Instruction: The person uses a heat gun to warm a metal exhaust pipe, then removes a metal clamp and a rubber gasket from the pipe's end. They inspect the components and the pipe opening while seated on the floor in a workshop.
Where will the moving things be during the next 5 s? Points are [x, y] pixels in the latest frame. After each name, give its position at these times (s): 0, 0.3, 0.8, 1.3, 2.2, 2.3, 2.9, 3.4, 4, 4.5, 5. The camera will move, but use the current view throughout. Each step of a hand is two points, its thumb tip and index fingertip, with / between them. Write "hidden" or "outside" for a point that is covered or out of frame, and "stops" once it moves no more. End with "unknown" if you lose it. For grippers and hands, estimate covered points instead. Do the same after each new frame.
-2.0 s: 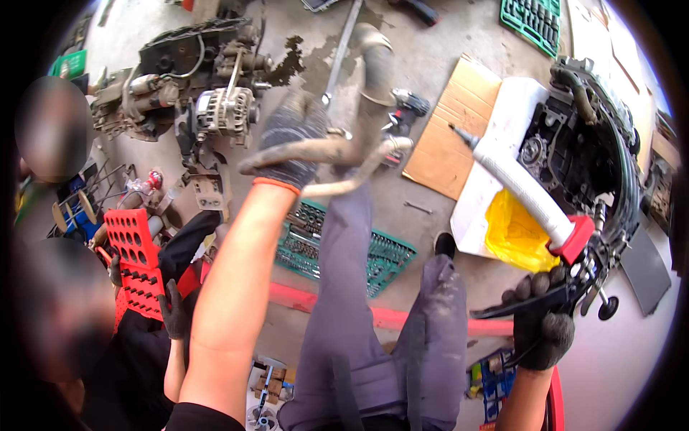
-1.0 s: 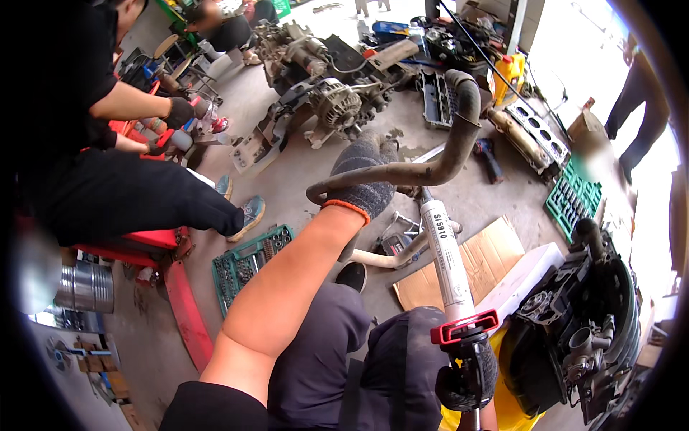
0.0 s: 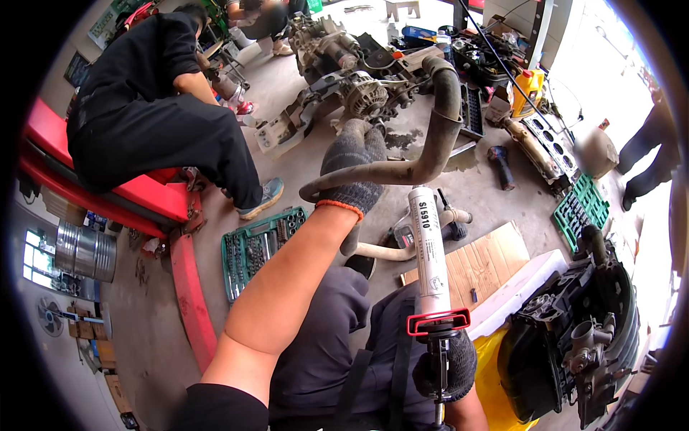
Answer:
metal pipe with curved rubber hoses: [382, 175] [375, 169] [365, 165] [359, 172] [377, 225] [380, 228] [361, 226] [372, 223] [343, 210] [343, 196] [343, 185]
caulking gun with white sealant tube: [436, 304] [430, 305] [414, 310] [460, 303] [530, 327] [533, 328] [518, 345] [522, 339] [529, 330] [530, 295] [491, 285]
black rubber O-ring: hidden hidden hidden hidden [409, 168] [412, 170] [408, 163] [406, 170] [367, 162] [355, 134] [343, 117]
left hand: [376, 131]/[372, 132] [341, 123]/[365, 106] [356, 175]/[355, 147] [365, 140]/[365, 132] [399, 164]/[409, 152] [402, 171]/[409, 162] [397, 163]/[405, 153] [392, 172]/[398, 162] [345, 159]/[356, 146] [335, 130]/[351, 127] [336, 124]/[347, 123]
right hand: [410, 374]/[421, 328] [401, 375]/[412, 332] [394, 371]/[403, 332] [439, 353]/[434, 336] [544, 367]/[535, 351] [546, 368]/[537, 352] [541, 371]/[533, 355] [542, 371]/[533, 355] [541, 350]/[531, 334] [543, 335]/[529, 316] [507, 351]/[493, 322]

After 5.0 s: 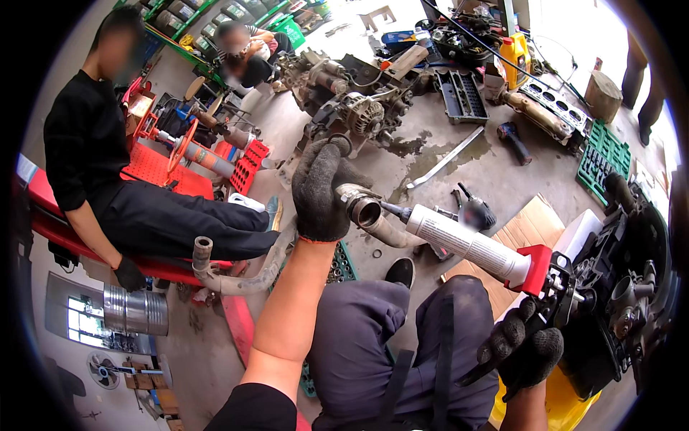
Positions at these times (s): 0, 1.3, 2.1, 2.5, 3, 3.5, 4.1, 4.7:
metal pipe with curved rubber hoses: [355, 205] [366, 180] [370, 192] [371, 193] [367, 191] [355, 194] [364, 189] [367, 192]
caulking gun with white sealant tube: [517, 267] [443, 225] [398, 249] [404, 250] [399, 256] [403, 250] [427, 233] [427, 245]
left hand: [334, 153]/[345, 149] [341, 143]/[351, 147] [319, 154]/[333, 158] [317, 154]/[330, 157] [324, 159]/[336, 157] [314, 160]/[328, 159] [321, 154]/[342, 149] [325, 152]/[346, 154]
right hand: [545, 332]/[526, 305] [445, 338]/[445, 284] [401, 347]/[404, 288] [396, 343]/[396, 304] [389, 349]/[394, 307] [403, 347]/[401, 293] [416, 333]/[412, 284] [416, 341]/[428, 284]

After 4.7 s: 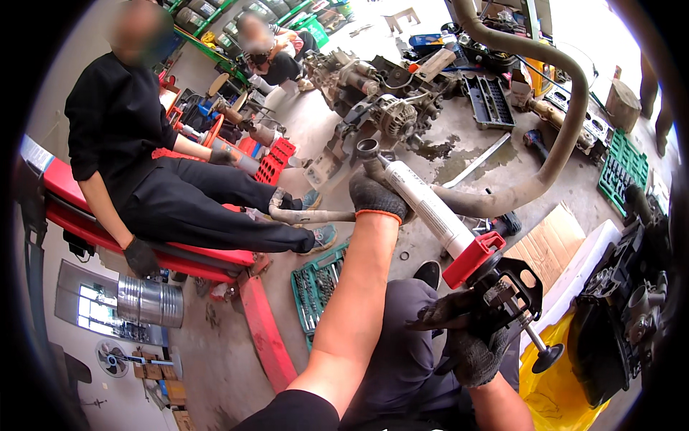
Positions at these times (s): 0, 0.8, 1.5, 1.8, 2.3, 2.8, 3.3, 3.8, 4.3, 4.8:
metal pipe with curved rubber hoses: [401, 194] [395, 190] [397, 196] [389, 200] [399, 202] [411, 200] [406, 201] [412, 202] [411, 201] [376, 209]
caulking gun with white sealant tube: [464, 248] [460, 232] [571, 250] [570, 242] [504, 252] [506, 263] [495, 255] [503, 264] [517, 256] [554, 206]
left hand: [359, 153]/[380, 156] [363, 155]/[377, 153] [356, 154]/[368, 157] [347, 155]/[361, 160] [367, 154]/[378, 161] [378, 155]/[390, 161] [373, 152]/[391, 162] [376, 152]/[390, 162] [384, 166]/[390, 161] [349, 159]/[358, 165]
right hand: [450, 340]/[464, 285] [455, 324]/[451, 293] [562, 311]/[552, 294] [587, 296]/[565, 275] [502, 302]/[504, 297] [500, 314]/[504, 299] [497, 306]/[500, 295] [499, 316]/[504, 301] [514, 305]/[517, 299] [580, 257]/[552, 232]

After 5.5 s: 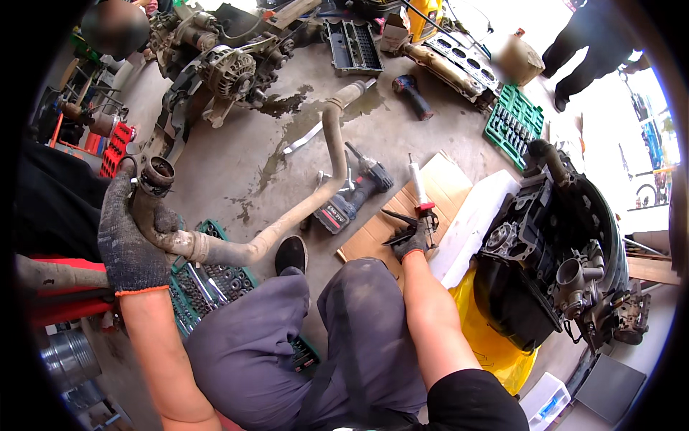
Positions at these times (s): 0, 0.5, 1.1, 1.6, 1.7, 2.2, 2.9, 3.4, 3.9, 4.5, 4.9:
metal pipe with curved rubber hoses: [183, 242] [244, 211] [294, 214] [292, 234] [303, 236] [286, 236] [296, 226] [292, 215] [290, 213] [283, 214] [283, 218]
caulking gun with white sealant tube: [423, 205] [409, 203] stops
black rubber O-ring: [127, 166] [232, 110] hidden hidden hidden hidden hidden hidden hidden hidden [296, 197]
left hand: [125, 173]/[143, 162] [217, 123]/[234, 110] [267, 135]/[287, 120] [314, 201]/[317, 143] [335, 251]/[335, 158] [302, 222]/[295, 139] [301, 191]/[305, 188] [306, 197]/[297, 173] [304, 196]/[299, 190] [297, 201]/[291, 193] [292, 198]/[288, 194]
right hand: [423, 219]/[410, 224] [421, 161]/[401, 141] [393, 202]/[373, 186] [374, 184]/[363, 151] [383, 191]/[378, 151] [383, 230]/[374, 189] [362, 199]/[359, 194] [316, 186]/[314, 184] [308, 186]/[307, 185] [323, 166]/[320, 164] [320, 184]/[318, 182]

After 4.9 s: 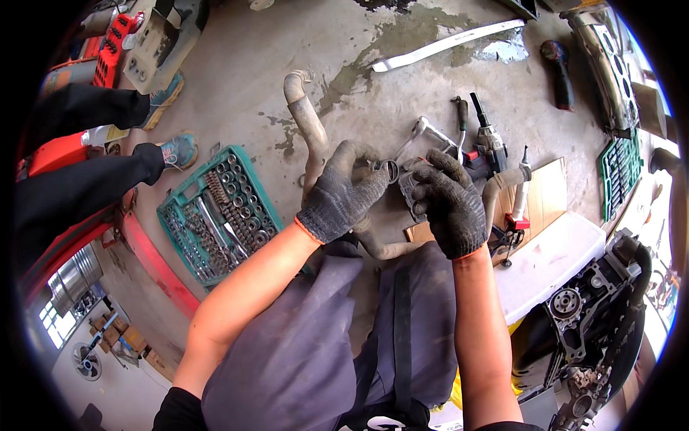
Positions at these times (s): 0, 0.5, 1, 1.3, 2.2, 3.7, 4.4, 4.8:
metal pipe with curved rubber hoses: [361, 199] [362, 198] [363, 201] [376, 201] [372, 207] [369, 217] [369, 214] [360, 208]
black rubber O-ring: [390, 171] [393, 173] [393, 172] [410, 187] [402, 191] [392, 200] [397, 201] [390, 186]
left hand: [384, 173]/[376, 158] [384, 179]/[376, 161] [388, 185]/[382, 169] [398, 191]/[390, 178] [392, 195]/[393, 173] [387, 188]/[393, 165] [384, 173]/[391, 146] [371, 159]/[383, 143]
right hand: [437, 170]/[427, 153] [403, 173]/[400, 174] [404, 178]/[398, 171] [407, 200]/[399, 195] [408, 201]/[405, 200] [392, 201]/[395, 206] [410, 222]/[413, 193] [392, 214]/[402, 183]

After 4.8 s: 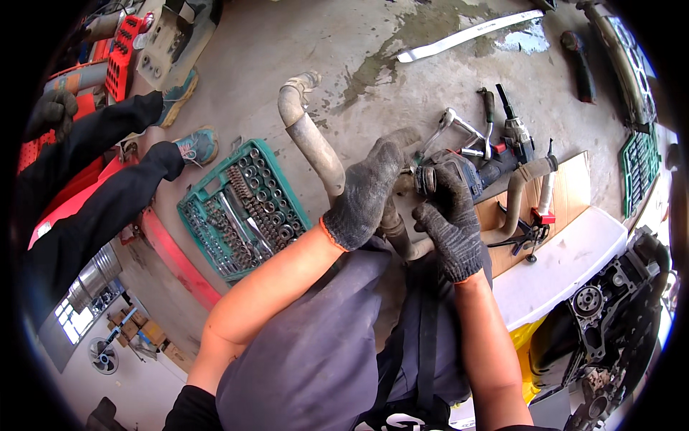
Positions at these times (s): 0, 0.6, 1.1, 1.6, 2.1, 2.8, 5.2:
metal pipe with curved rubber hoses: [392, 203] [378, 186] [379, 181] [379, 181] [379, 181] [379, 181] [587, 398]
black rubber O-ring: [422, 180] [396, 142] [392, 136] [392, 136] [392, 136] [392, 136] [573, 376]
left hand: [403, 152]/[414, 136] [397, 155]/[385, 120] [396, 179]/[401, 171] [310, 136]/[311, 144] [352, 191]/[346, 157] [280, 287]/[287, 267] [573, 395]/[605, 382]
right hand: [422, 208]/[432, 176] [476, 209]/[474, 195] [462, 204]/[430, 199] [383, 270]/[369, 240] [390, 189]/[371, 180] [340, 128]/[346, 149] [556, 414]/outside

